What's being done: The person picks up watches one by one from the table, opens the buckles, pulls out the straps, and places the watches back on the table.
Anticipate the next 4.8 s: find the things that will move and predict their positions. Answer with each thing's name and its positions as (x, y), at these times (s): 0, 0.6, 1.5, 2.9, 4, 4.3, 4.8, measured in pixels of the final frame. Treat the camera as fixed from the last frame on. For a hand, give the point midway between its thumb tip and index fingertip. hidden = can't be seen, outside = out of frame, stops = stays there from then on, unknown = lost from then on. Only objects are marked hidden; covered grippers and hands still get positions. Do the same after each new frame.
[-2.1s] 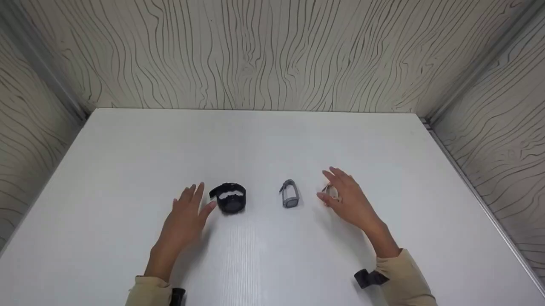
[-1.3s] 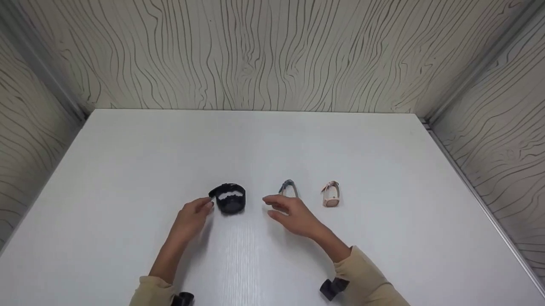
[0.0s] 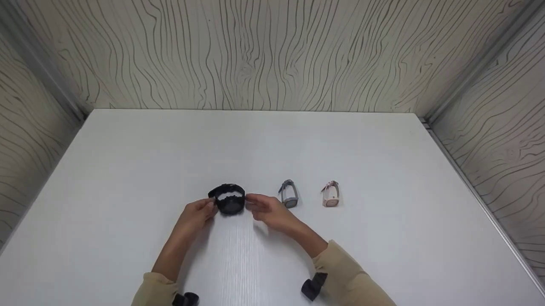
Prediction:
black wristwatch: (230, 201) (233, 201) (247, 201) (279, 208) stops
left hand: (221, 210) (224, 207) (238, 208) (272, 214) (276, 212) (280, 208) (281, 209)
right hand: (256, 212) (259, 213) (273, 209) (297, 210) (296, 208) stops

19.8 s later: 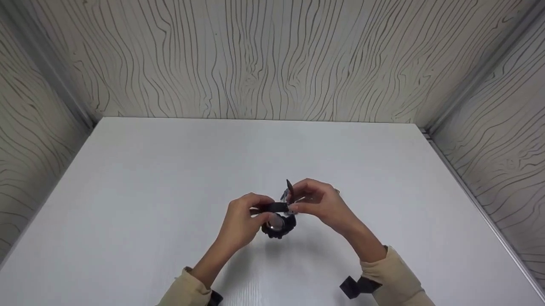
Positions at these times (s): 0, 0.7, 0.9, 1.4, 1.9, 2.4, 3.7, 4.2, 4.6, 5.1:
right hand: (296, 209) (295, 216) (296, 215) (296, 216) (296, 215) (297, 218) stops

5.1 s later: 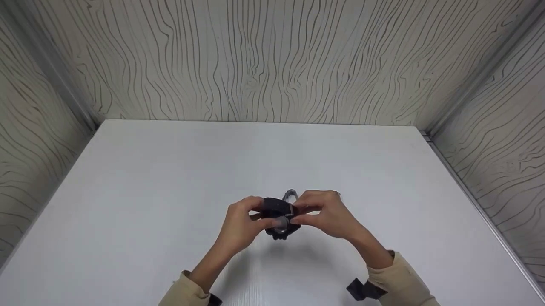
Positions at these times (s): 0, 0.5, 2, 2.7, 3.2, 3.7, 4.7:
left hand: (285, 222) (283, 223) (286, 226) (280, 224) (280, 221) (284, 224) (272, 219)
right hand: (297, 224) (301, 226) (299, 227) (304, 227) (304, 226) (300, 228) (308, 220)

